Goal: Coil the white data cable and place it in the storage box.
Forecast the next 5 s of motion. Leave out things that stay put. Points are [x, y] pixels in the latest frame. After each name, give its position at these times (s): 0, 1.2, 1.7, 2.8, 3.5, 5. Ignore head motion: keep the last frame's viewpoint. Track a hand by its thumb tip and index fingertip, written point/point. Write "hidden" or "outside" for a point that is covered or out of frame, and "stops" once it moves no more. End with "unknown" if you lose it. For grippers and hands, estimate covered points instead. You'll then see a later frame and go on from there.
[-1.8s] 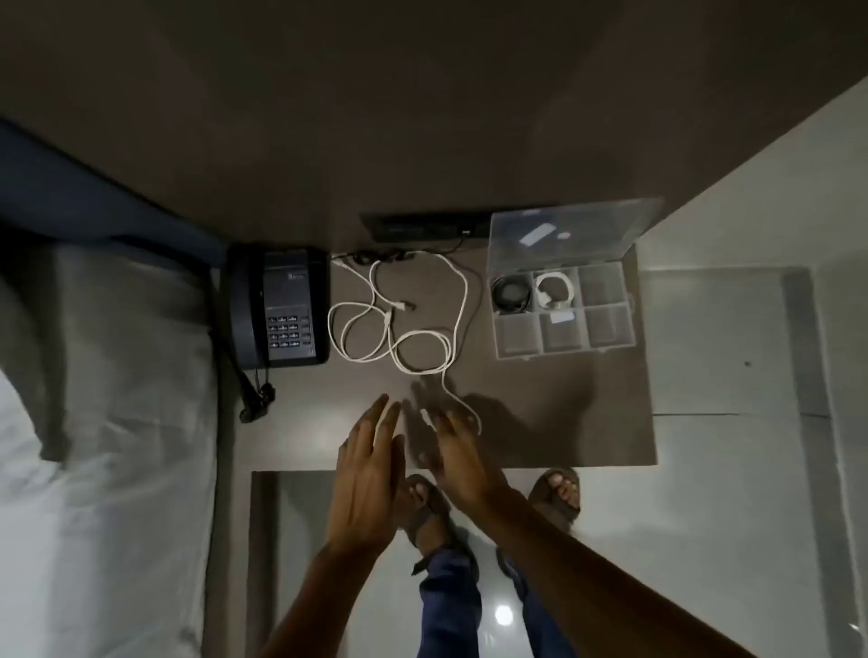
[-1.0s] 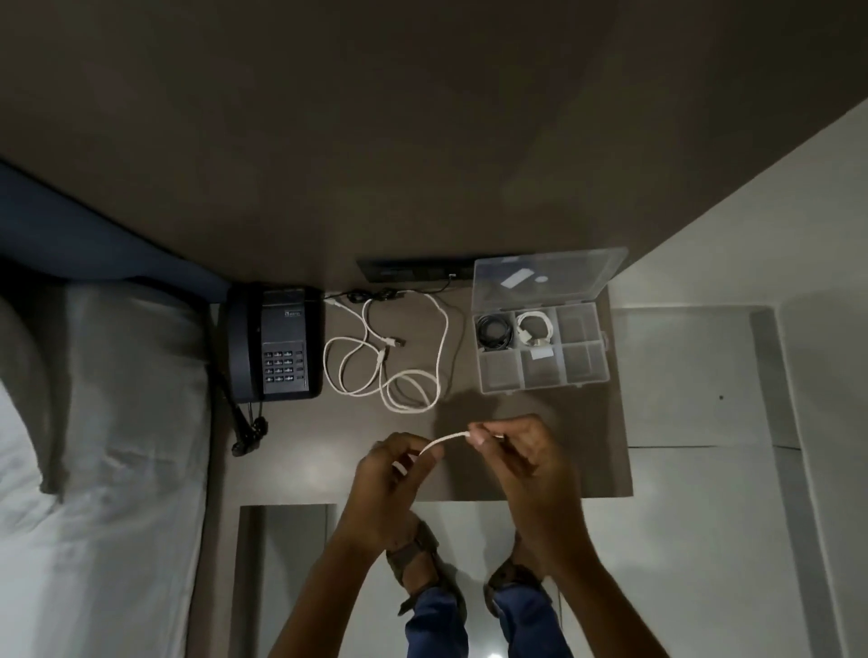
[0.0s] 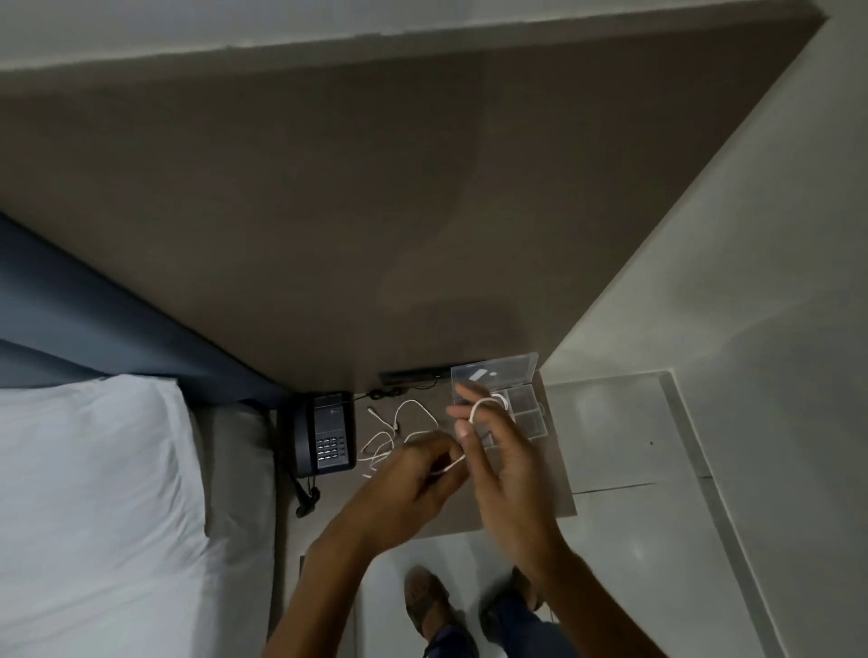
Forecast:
white data cable: [458, 457] [517, 399] [502, 356] [513, 333] [528, 346] [489, 420]
left hand: [471, 463]/[467, 472] [518, 369]/[506, 393] [485, 312]/[466, 360] [482, 376]/[474, 407] [483, 399]/[490, 436] [464, 418]/[476, 401]
right hand: [463, 428]/[451, 404] [534, 368]/[509, 371] [528, 342]/[506, 342] [503, 353]/[480, 344] [535, 327]/[493, 315] [498, 393]/[472, 420]

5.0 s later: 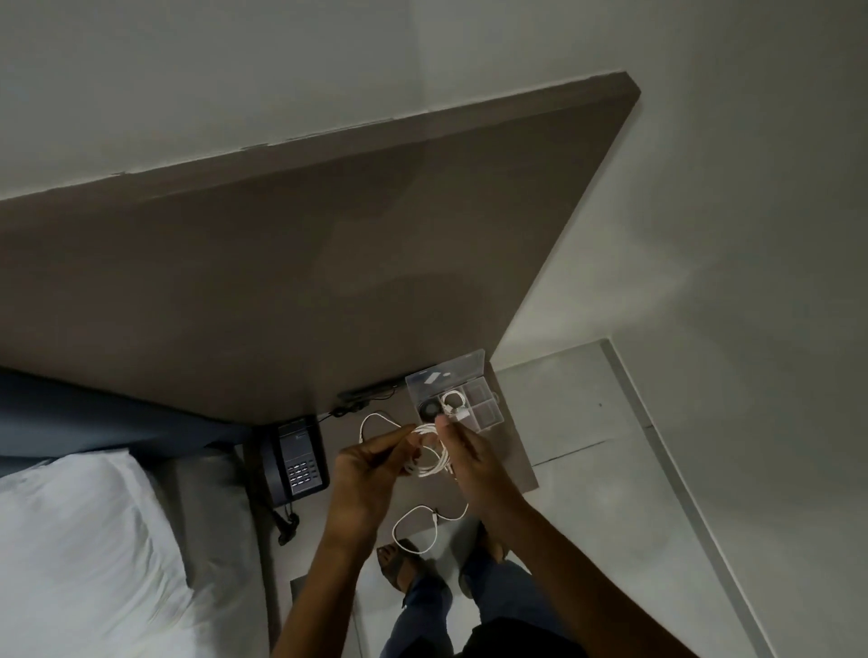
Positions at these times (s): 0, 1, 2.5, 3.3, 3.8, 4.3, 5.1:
white data cable: [429, 450] [489, 411] stops
left hand: [411, 446]/[420, 429] [483, 408]/[479, 410] [478, 411]/[476, 413] [473, 417]/[473, 423] [480, 420]/[478, 419] [477, 417]/[474, 418] [483, 410]/[478, 411]
right hand: [439, 417]/[420, 445] [498, 406]/[498, 410] [491, 408]/[492, 414] [492, 413]/[499, 412] stops

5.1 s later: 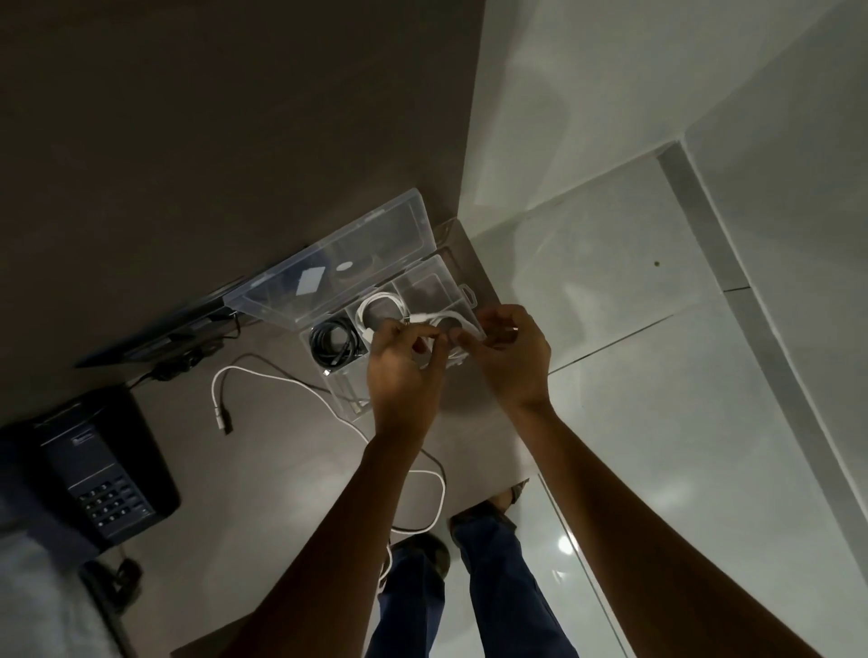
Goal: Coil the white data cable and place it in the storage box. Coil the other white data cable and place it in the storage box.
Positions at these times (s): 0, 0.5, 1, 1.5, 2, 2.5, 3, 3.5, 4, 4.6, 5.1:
white data cable: [357, 431] [357, 431] [357, 431] [357, 431] [357, 431] [357, 431] [357, 431] [357, 431] [395, 431] [374, 462] outside
left hand: [445, 332]/[437, 334] [413, 319]/[399, 327] [431, 323]/[430, 333] [435, 315]/[427, 312] [423, 316]/[417, 302] [432, 312]/[432, 312] [432, 314]/[423, 311] [348, 415]/[347, 413] [308, 529]/[310, 524] [322, 591]/[332, 577] outside
right hand: [457, 329]/[486, 315] [467, 341]/[479, 329] [476, 325]/[480, 318] [469, 309]/[483, 303] [468, 313]/[480, 311] [469, 315]/[481, 316] [461, 326]/[482, 316] [380, 455]/[387, 448] [401, 561]/[361, 533] [351, 590]/[341, 606] unknown

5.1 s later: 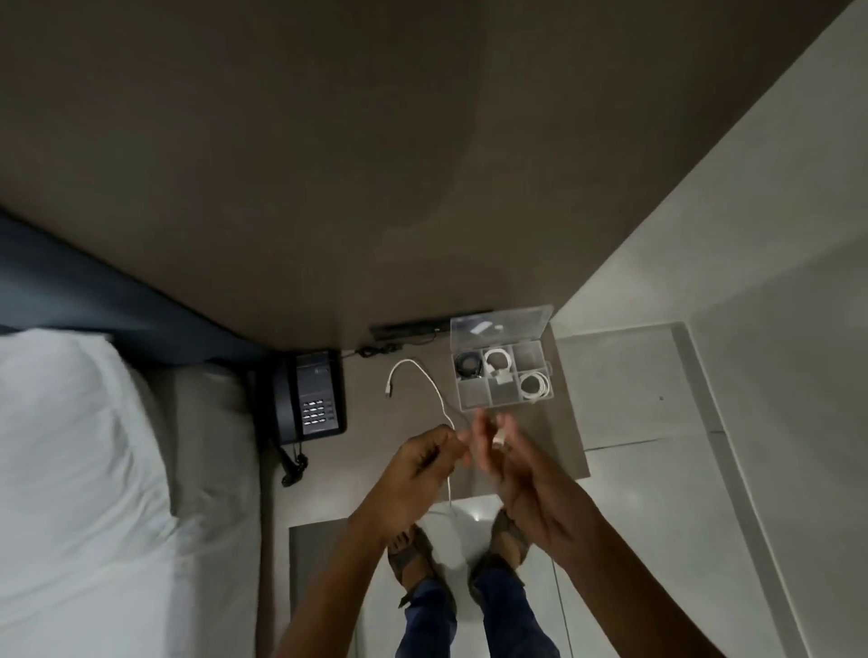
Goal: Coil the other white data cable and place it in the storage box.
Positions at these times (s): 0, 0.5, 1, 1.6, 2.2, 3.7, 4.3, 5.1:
white data cable: [450, 454] [448, 488] [538, 441] [552, 385] [509, 472] [487, 462] [487, 378] [461, 422]
left hand: [465, 441]/[468, 468] [431, 493]/[435, 503] [455, 504]/[482, 529] [477, 430]/[466, 498] [488, 379]/[454, 449] [482, 355]/[438, 419] [440, 425]/[457, 442] [431, 464]/[435, 438]
right hand: [501, 426]/[471, 413] [467, 512]/[435, 498] [625, 397]/[559, 334] [621, 372]/[552, 321] [559, 441]/[501, 435] [536, 418]/[479, 489] [529, 362]/[433, 334] [484, 384]/[416, 383]

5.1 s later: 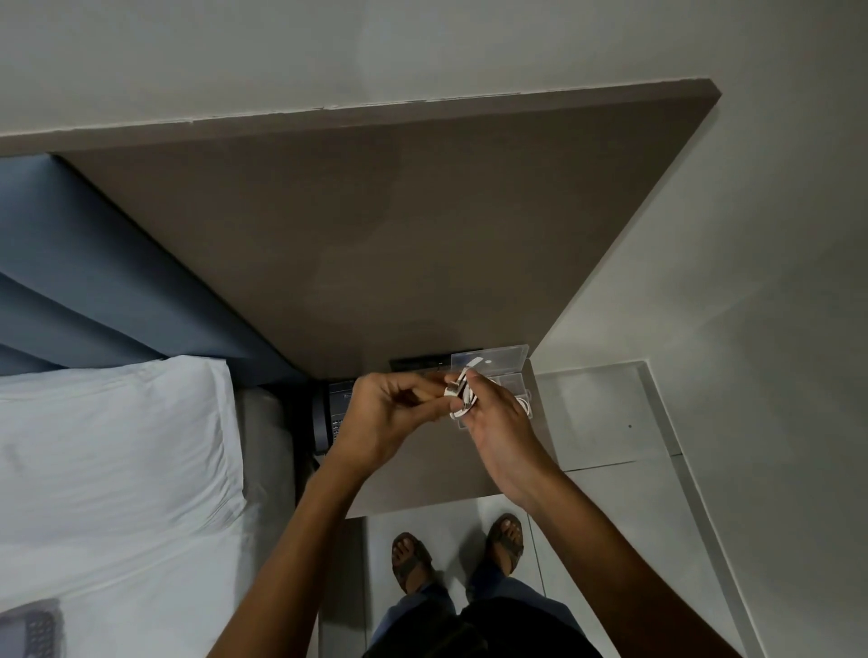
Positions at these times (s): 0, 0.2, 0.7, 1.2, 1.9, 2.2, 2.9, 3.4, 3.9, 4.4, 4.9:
white data cable: [461, 393] [458, 401] [493, 398] [612, 331] [543, 361] [531, 364] [532, 363] [530, 365] stops
left hand: [449, 403]/[450, 395] [442, 413]/[456, 400] [480, 413]/[454, 350] [565, 385]/[570, 366] [514, 387]/[513, 381] [509, 383]/[506, 380] [508, 377]/[508, 381] [510, 380]/[508, 381] [506, 379]/[504, 376] [505, 390]/[502, 388] [504, 388]/[501, 387]
right hand: [471, 374]/[441, 373] [466, 381]/[438, 384] [479, 380]/[455, 389] [555, 366]/[543, 376] [525, 377]/[527, 378] [517, 377]/[524, 380] [520, 393]/[525, 388] stops

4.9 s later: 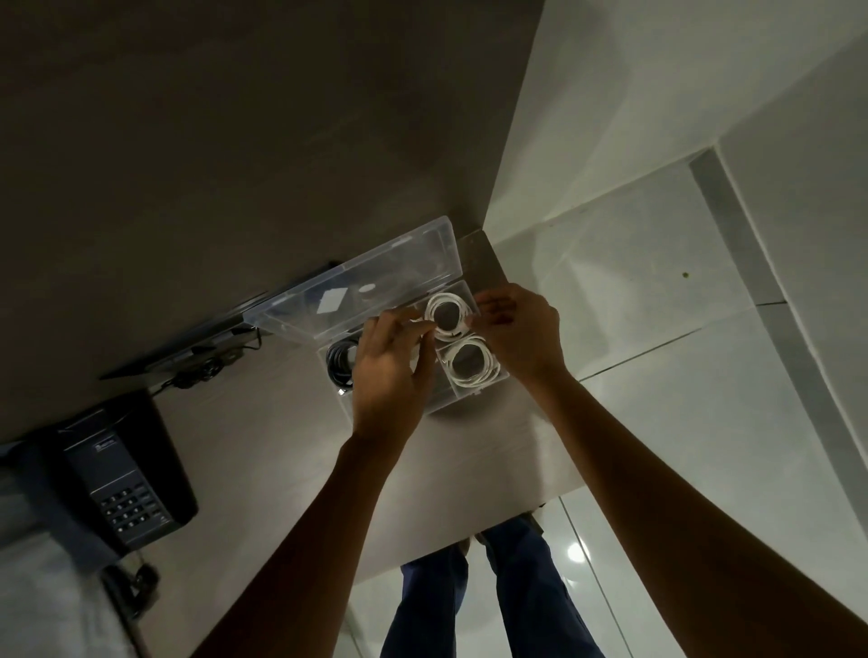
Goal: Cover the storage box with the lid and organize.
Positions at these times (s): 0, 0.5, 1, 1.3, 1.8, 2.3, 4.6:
clear plastic storage box with hinged lid: [406, 353] [406, 357] [408, 357] [415, 357] [414, 357] [405, 342] [395, 323]
left hand: [429, 336]/[425, 328] [407, 309]/[393, 280] [396, 353]/[391, 331] [434, 419]/[432, 394] [429, 412]/[430, 384] [389, 420]/[399, 365] [377, 397]/[376, 351]
right hand: [469, 314]/[483, 301] [463, 318]/[480, 306] [466, 322]/[492, 311] [488, 332]/[494, 320] [489, 380]/[494, 324] [469, 390]/[470, 328] [457, 368]/[461, 321]

